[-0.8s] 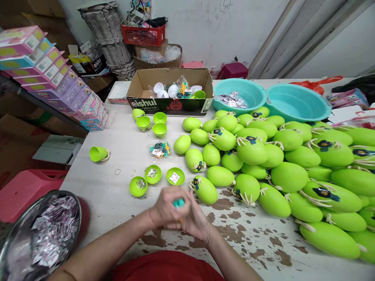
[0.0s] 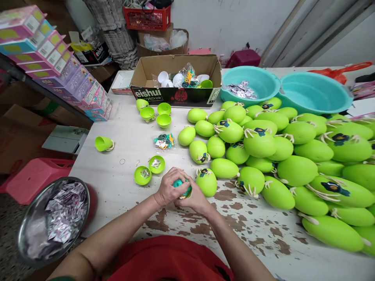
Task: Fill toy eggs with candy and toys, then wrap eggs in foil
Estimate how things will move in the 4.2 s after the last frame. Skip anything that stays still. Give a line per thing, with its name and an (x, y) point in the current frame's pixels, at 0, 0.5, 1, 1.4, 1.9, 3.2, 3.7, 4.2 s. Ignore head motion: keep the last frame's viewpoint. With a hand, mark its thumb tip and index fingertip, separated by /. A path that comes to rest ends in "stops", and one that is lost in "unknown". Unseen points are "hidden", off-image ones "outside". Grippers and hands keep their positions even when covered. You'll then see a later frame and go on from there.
bagged teal toy: (181, 187) (178, 211) (163, 192) (169, 184) (166, 176) (163, 202) (171, 217) (158, 218)
green egg bottom half: (186, 194) (182, 194) (178, 195) (172, 197) (166, 188) (164, 221) (173, 234) (169, 219)
green egg top half with claw: (104, 144) (104, 144) (104, 144) (104, 144) (103, 144) (150, 204) (161, 216) (154, 213)
left hand: (187, 183)/(184, 186) (186, 215)/(188, 211) (167, 192)/(167, 190) (166, 171)/(167, 172) (113, 141)/(104, 140) (137, 201)/(136, 193) (155, 232)/(157, 207) (144, 231)/(145, 205)
right hand: (175, 202)/(178, 176) (170, 220)/(163, 206) (160, 210)/(157, 176) (162, 191)/(165, 170) (160, 180)/(165, 174) (157, 211)/(162, 200) (161, 233)/(159, 214) (152, 242)/(154, 199)

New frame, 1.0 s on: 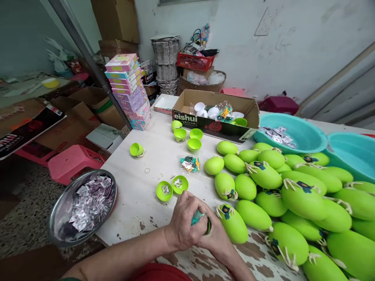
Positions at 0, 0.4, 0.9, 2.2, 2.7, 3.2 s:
bagged teal toy: (197, 218) (200, 211) (195, 201) (190, 228) (195, 248) (188, 244)
green egg bottom half: (208, 226) (197, 224) (190, 212) (185, 251) (192, 273) (193, 254)
green egg top half with claw: (137, 149) (137, 149) (137, 149) (171, 224) (181, 243) (176, 236)
left hand: (204, 219)/(204, 217) (200, 196)/(200, 198) (150, 150)/(142, 147) (169, 217)/(164, 207) (184, 258)/(183, 230) (177, 252)/(175, 224)
right hand: (190, 236)/(191, 198) (191, 215)/(195, 194) (190, 202)/(193, 198) (184, 235)/(187, 225) (183, 262)/(181, 240) (182, 267)/(181, 221)

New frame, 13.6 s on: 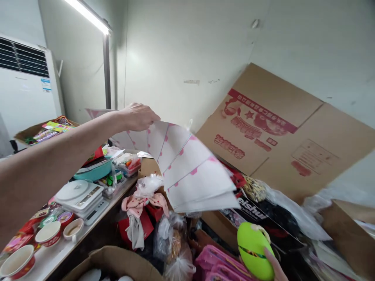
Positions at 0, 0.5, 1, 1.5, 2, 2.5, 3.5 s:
green egg bottom half: (259, 265) (239, 204) (257, 182) (193, 152) (190, 147) (194, 140) (196, 140)
green egg top half with claw: (252, 240) (238, 192) (259, 172) (193, 145) (190, 142) (194, 135) (195, 135)
large white sheets with pink-patterned underside: (182, 164) (174, 117) (179, 174) (179, 173) (183, 169) (185, 164) (173, 165)
small teal basin holding a plastic bag: hidden (192, 149) (192, 149) (185, 150) (183, 151) (186, 146) (186, 147)
left hand: (150, 120)/(152, 126) (182, 96)/(179, 98) (154, 172)/(159, 168) (157, 169)/(159, 169) (165, 159)/(165, 159) (161, 158)/(164, 157) (162, 169)/(168, 167)
right hand: (257, 246)/(253, 240) (239, 194)/(237, 194) (262, 171)/(262, 170) (197, 144)/(195, 145) (194, 140)/(192, 142) (198, 132)/(194, 136) (199, 133)/(195, 136)

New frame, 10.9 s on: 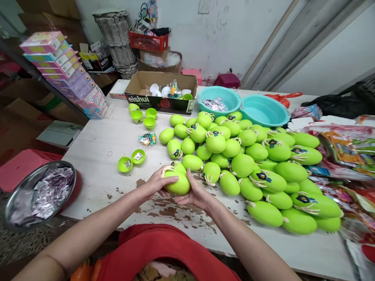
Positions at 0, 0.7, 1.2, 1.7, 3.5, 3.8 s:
green egg bottom half: (183, 185) (203, 155) stops
green egg top half with claw: (171, 180) (191, 152) (195, 149) stops
green egg bottom half: (138, 157) (138, 157) (153, 164) stops
bagged teal and orange toy: (148, 139) (148, 139) (148, 139) (147, 137) (164, 187) (146, 167)
left hand: (179, 176)/(175, 169) (161, 165)/(158, 155) (155, 165)/(155, 163) (144, 143)/(144, 135) (169, 187)/(169, 191) (146, 155)/(144, 156)
right hand: (183, 172)/(176, 179) (189, 157)/(202, 146) (190, 157)/(200, 146) (174, 159)/(183, 147) unknown

